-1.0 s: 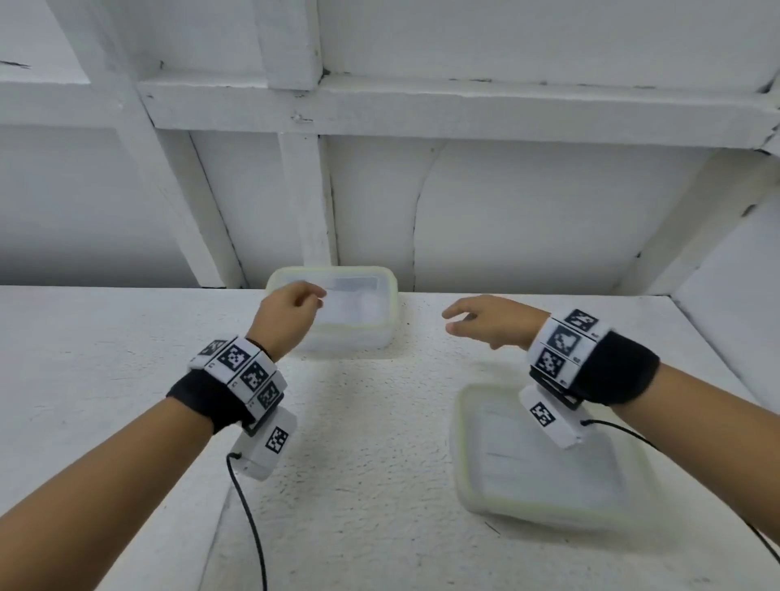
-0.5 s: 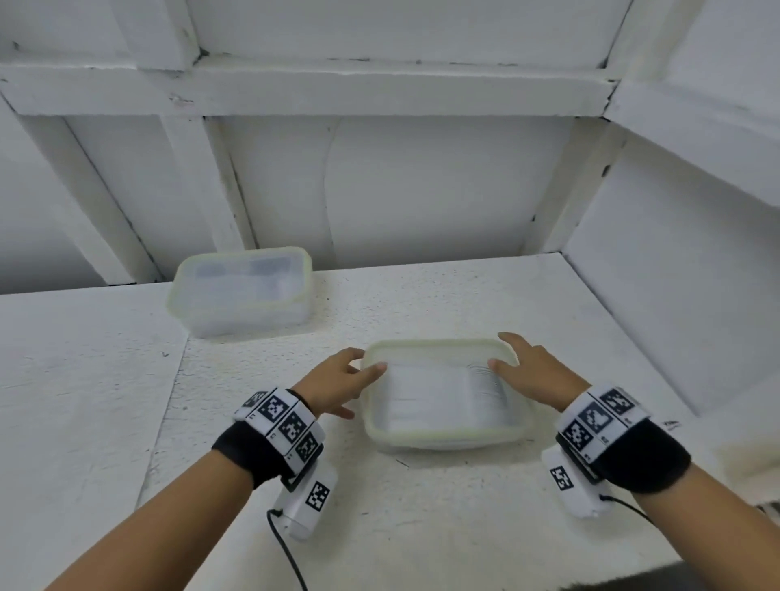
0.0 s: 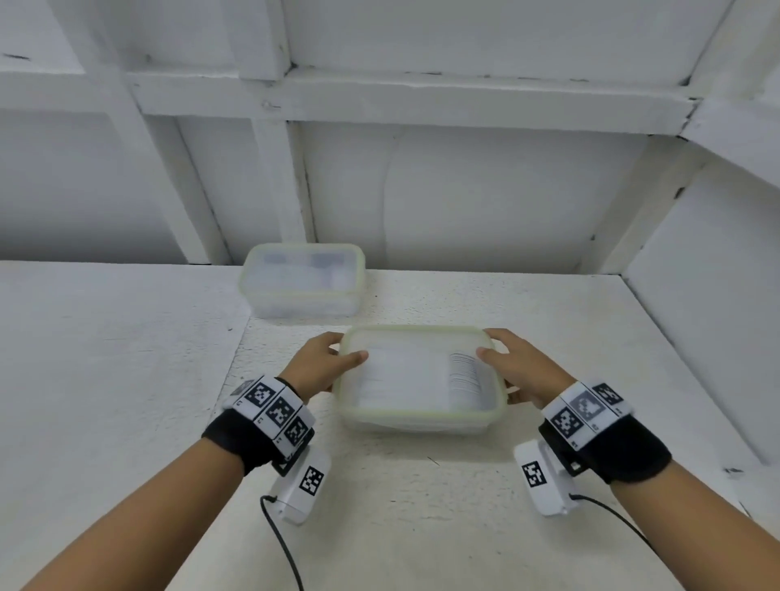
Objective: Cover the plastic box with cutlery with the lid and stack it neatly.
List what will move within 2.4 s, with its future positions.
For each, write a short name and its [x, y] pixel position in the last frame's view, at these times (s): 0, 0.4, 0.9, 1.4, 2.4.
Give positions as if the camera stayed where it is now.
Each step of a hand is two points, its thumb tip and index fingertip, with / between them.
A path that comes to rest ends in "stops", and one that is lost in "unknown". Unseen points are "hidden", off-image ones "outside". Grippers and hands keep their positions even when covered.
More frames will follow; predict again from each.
clear lidded plastic box with white cutlery: [420, 379] [293, 350] [281, 341] stops
left hand: [361, 349]/[348, 337] [242, 328]/[234, 320] [234, 318]/[235, 306] [229, 301]/[236, 290] [230, 299]/[233, 295]
right hand: [475, 344]/[474, 332] [359, 318]/[356, 304] [352, 322]/[352, 309] [349, 306]/[358, 284] [350, 299]/[361, 285]

